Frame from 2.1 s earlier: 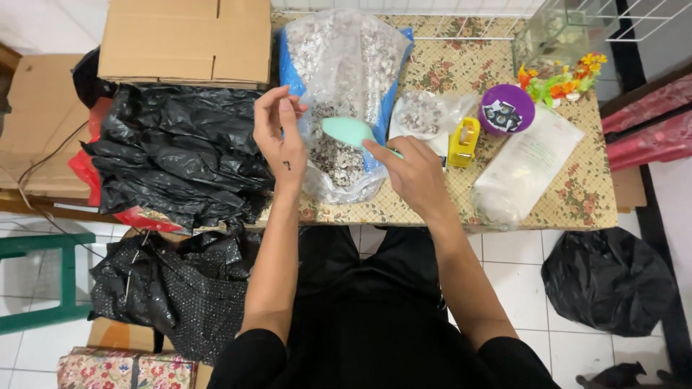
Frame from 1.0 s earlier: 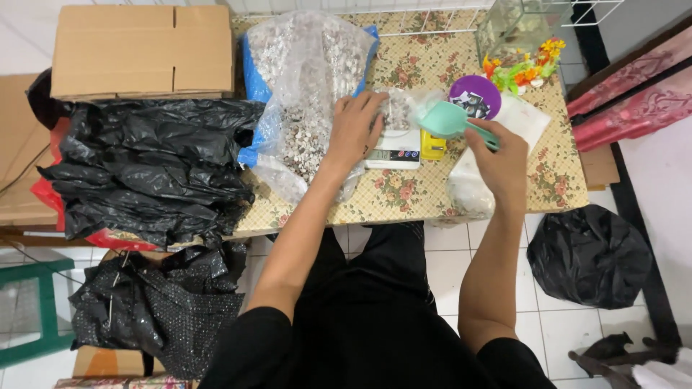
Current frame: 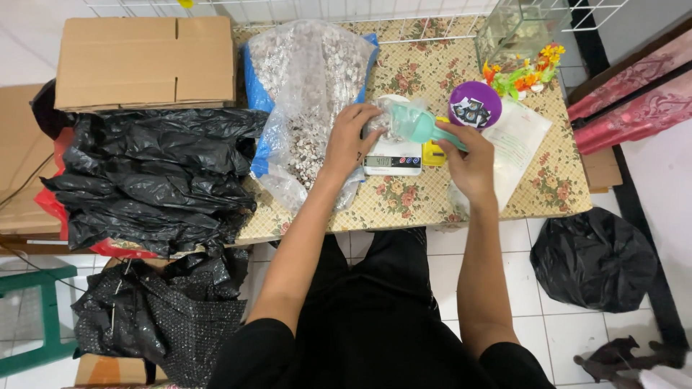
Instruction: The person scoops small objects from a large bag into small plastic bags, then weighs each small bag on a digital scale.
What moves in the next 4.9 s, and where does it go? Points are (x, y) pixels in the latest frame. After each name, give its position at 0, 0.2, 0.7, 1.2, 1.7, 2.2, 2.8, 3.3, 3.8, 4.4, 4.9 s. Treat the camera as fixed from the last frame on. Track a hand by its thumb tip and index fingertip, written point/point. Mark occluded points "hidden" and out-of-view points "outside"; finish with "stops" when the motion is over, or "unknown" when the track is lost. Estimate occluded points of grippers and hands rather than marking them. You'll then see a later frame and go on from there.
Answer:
mint green plastic scoop: (419, 124) (415, 123) (423, 125) (464, 128) (393, 136) (375, 125) (466, 140) (430, 131) (424, 128) (454, 135) (419, 143)
small clear bag of pebbles: (391, 118) (391, 118) (393, 119) (395, 120) (390, 123) (390, 123) (390, 123) (398, 122) (399, 120) (397, 123) (378, 121)
left hand: (383, 129)/(383, 113) (382, 128)/(384, 115) (382, 127)/(386, 116) (377, 122)/(381, 106) (281, 113)/(291, 103) (267, 120)/(277, 111) (363, 133)/(370, 121) (386, 142)/(390, 131) (388, 135)/(388, 132) (369, 122)/(380, 116) (297, 116)/(308, 107)
right hand: (437, 138)/(436, 122) (432, 137)/(433, 122) (444, 139)/(442, 128) (489, 143)/(488, 130) (417, 156)/(419, 135) (397, 152)/(394, 132) (489, 156)/(492, 143) (447, 147)/(446, 132) (443, 143)/(443, 128) (471, 151)/(475, 134) (436, 168)/(443, 148)

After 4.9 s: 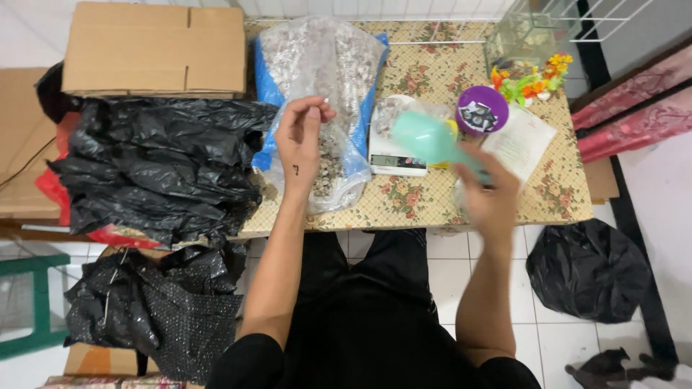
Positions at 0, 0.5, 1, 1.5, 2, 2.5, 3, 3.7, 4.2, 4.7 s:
mint green plastic scoop: (432, 140) (426, 129) (457, 132) (432, 131) (429, 131) (429, 130) (433, 131) (450, 133) (467, 145) (339, 155)
left hand: (313, 107)/(324, 99) (300, 118)/(309, 112) (395, 130)/(402, 108) (392, 130)/(392, 128) (395, 130)/(396, 130) (395, 133)/(395, 132) (397, 128)/(399, 127) (386, 117)/(395, 108) (337, 110)/(347, 104) (288, 115)/(300, 107)
right hand: (447, 166)/(456, 147) (445, 150)/(450, 134) (477, 143)/(478, 133) (452, 142)/(454, 130) (449, 143)/(449, 132) (453, 142)/(452, 130) (460, 147)/(458, 134) (474, 150)/(473, 139) (498, 166)/(500, 151) (360, 174)/(352, 159)

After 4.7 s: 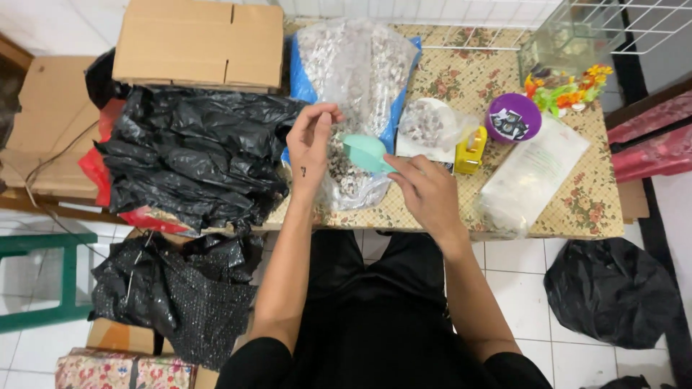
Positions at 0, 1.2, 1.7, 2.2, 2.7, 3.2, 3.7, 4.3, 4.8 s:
mint green plastic scoop: (371, 155) (377, 149) (380, 146) (383, 148) (391, 146) (449, 128) (526, 152) (518, 142) (517, 139)
left hand: (326, 111)/(337, 105) (328, 125)/(339, 120) (327, 130)/(339, 125) (343, 135)/(344, 126) (340, 134)/(346, 126) (330, 133)/(345, 130) (362, 129)/(367, 118) (355, 127)/(360, 114) (352, 131)/(358, 118)
right hand: (390, 174)/(383, 159) (403, 154)/(398, 142) (408, 147)/(402, 136) (408, 151)/(401, 141) (416, 152)/(411, 141) (479, 151)/(479, 137) (552, 167)/(552, 161) (537, 156)/(542, 150) (568, 150)/(567, 152)

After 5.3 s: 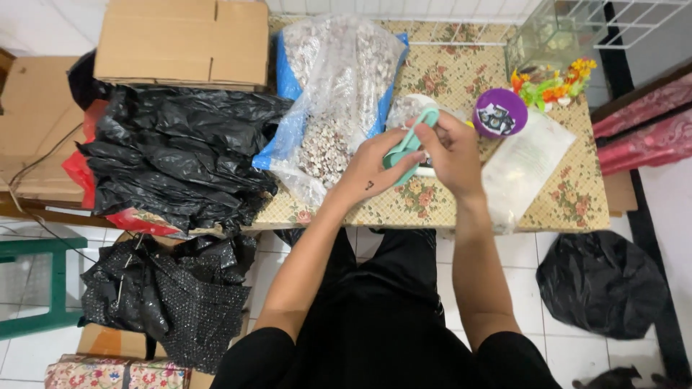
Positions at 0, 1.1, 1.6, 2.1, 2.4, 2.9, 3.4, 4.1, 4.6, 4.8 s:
mint green plastic scoop: (409, 148) (282, 4) outside stops
small clear bag of pebbles: (409, 111) (409, 111) (409, 111) (409, 111) (421, 117) (405, 115) (393, 99) stops
left hand: (422, 157)/(423, 141) (254, 74)/(250, 59) (269, 81)/(274, 69) (313, 96)/(322, 90) (382, 97)/(390, 85) (407, 127)/(406, 101) (396, 88)/(396, 93) (400, 92)/(394, 85) (392, 96)/(373, 61) (399, 97)/(398, 77)
right hand: (416, 122)/(409, 118) (262, 32)/outside (259, 18)/outside (389, 79)/(399, 56) (441, 130)/(458, 101) (403, 83)/(405, 58) (388, 110)/(396, 101) (398, 105)/(397, 107) (396, 107)/(399, 95) (394, 108)/(397, 94)

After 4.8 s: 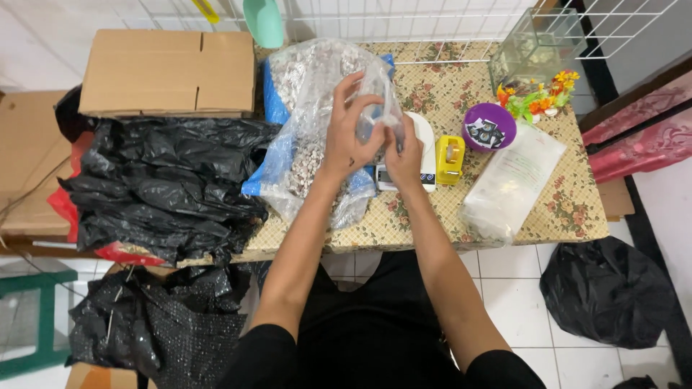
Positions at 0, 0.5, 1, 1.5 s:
left hand: (385, 120)/(382, 101) (387, 99)/(387, 94) (352, 115)/(366, 78) (351, 98)/(353, 92)
right hand: (381, 131)/(383, 117) (386, 118)/(379, 113) stops

